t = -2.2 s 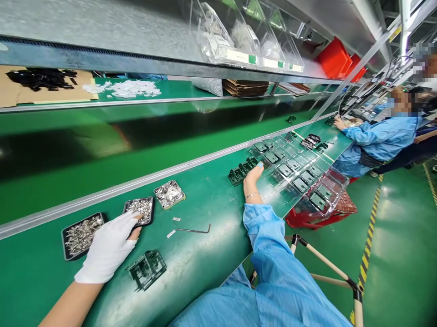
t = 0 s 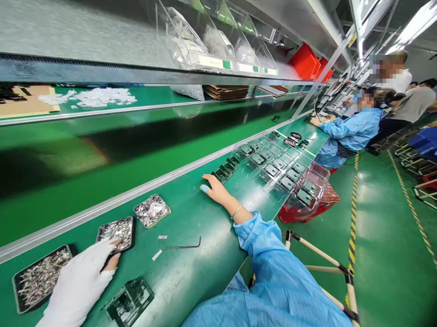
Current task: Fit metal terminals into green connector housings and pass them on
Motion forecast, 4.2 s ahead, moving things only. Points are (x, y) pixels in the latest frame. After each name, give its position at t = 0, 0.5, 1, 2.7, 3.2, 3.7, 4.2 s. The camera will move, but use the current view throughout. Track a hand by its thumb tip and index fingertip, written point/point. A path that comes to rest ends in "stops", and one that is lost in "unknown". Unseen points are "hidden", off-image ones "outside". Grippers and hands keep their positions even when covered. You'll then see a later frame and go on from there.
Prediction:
L-shaped metal hex key: (183, 247) (183, 247) (183, 247) (183, 247) (182, 232) (181, 220) hidden
left hand: (115, 252)/(119, 242) (116, 254)/(125, 243) (117, 251)/(121, 243) (95, 301)/(103, 267) (55, 296)/(70, 283) (60, 271)/(67, 273) (59, 270)/(64, 274)
right hand: (199, 186)/(200, 177) (246, 163)/(247, 158) (246, 155)/(239, 156) (171, 237)/(168, 239) (177, 257)/(169, 256) (191, 226)/(183, 228) (135, 250)/(123, 255)

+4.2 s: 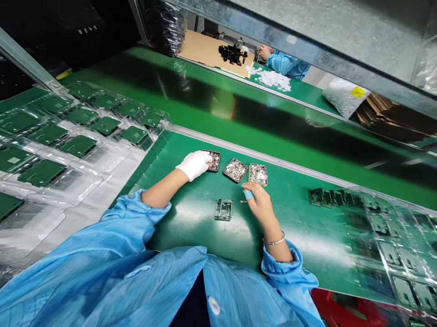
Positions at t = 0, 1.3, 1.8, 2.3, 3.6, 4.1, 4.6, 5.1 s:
left hand: (210, 165)/(207, 167) (234, 199)/(228, 202) unknown
right hand: (246, 192)/(240, 188) (232, 201)/(226, 198) (223, 212)/(223, 208) (237, 201)/(237, 203) (230, 209)/(227, 209) (230, 209)/(227, 208) stops

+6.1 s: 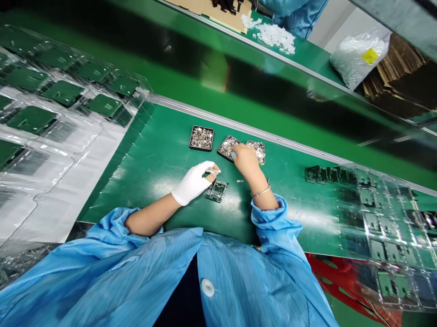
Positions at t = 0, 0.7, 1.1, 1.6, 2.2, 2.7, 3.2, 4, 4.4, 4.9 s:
green connector housing: (216, 191) (216, 191) (216, 191) (217, 190) (216, 188) (215, 196) (217, 187) (221, 192) (213, 191) (205, 189)
L-shaped metal hex key: (268, 183) (268, 183) (268, 183) (268, 183) (268, 183) (268, 183) (268, 183) (260, 185) (235, 192) (222, 189)
left hand: (215, 174)/(217, 172) (216, 171)/(218, 172) (218, 177)/(215, 180) (222, 197)/(220, 172) (215, 194)/(220, 180) (212, 186)/(212, 189) (217, 186)/(218, 179) (219, 195)/(220, 186) (213, 198)/(225, 184) (202, 197)/(205, 176)
right hand: (238, 155)/(231, 151) (230, 167)/(228, 168) (222, 180)/(214, 180) (230, 181)/(230, 184) (231, 189)/(224, 185) (226, 194)/(216, 188) (229, 189)/(223, 184) (264, 190)/(261, 190) (243, 197)/(236, 194) (230, 194)/(220, 190)

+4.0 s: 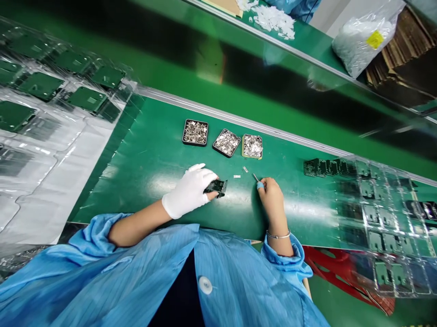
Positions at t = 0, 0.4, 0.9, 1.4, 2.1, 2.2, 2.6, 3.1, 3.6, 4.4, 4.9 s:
green connector housing: (216, 188) (209, 187) (200, 185) (201, 186) (201, 185) (201, 185) (201, 185) (202, 191) (207, 187) stops
L-shaped metal hex key: (257, 180) (231, 187) (217, 184) (216, 182) (217, 185) (217, 185) (217, 185) (248, 188) stops
small flat metal terminal: (237, 176) (237, 176) (237, 176) (237, 176) (237, 176) (237, 176) (237, 176) (237, 176) (235, 175) (212, 175) (210, 177)
left hand: (214, 191)/(215, 181) (207, 194)/(220, 180) (197, 193)/(199, 172) (197, 194)/(199, 174) (197, 195)/(199, 175) (196, 195)/(200, 175) (197, 194)/(199, 175) (205, 205)/(204, 174) (206, 199)/(208, 172) (207, 178)/(213, 175) (209, 178)/(213, 178)
right hand: (261, 185)/(258, 185) (239, 192)/(232, 189) (226, 190)/(216, 186) (225, 191)/(215, 189) (224, 195)/(216, 196) (224, 195)/(216, 196) (223, 194)/(215, 195) (219, 191)/(218, 190) (244, 179)/(235, 176) (218, 182)/(213, 181) (218, 186)/(210, 181)

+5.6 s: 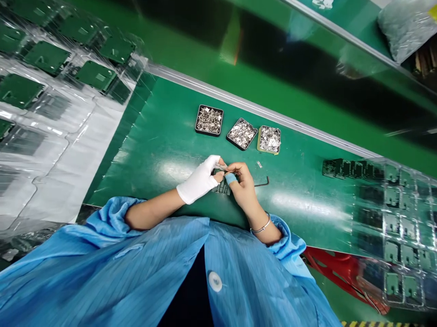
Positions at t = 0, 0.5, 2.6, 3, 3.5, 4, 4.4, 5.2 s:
green connector housing: (221, 184) (225, 185) (324, 165) stops
green connector housing: (95, 75) hidden (157, 178) (223, 180) stops
left hand: (222, 174)/(224, 167) (204, 153)/(201, 147) (127, 174)/(162, 166) (203, 157)/(205, 156) (206, 128)/(207, 131) (204, 111)/(203, 117) (204, 117)/(203, 120) (200, 115)/(204, 114)
right hand: (227, 175)/(226, 170) (226, 193)/(236, 166) (240, 186)/(241, 162) (219, 189)/(216, 163) (234, 177)/(235, 156) (239, 174)/(238, 156) stops

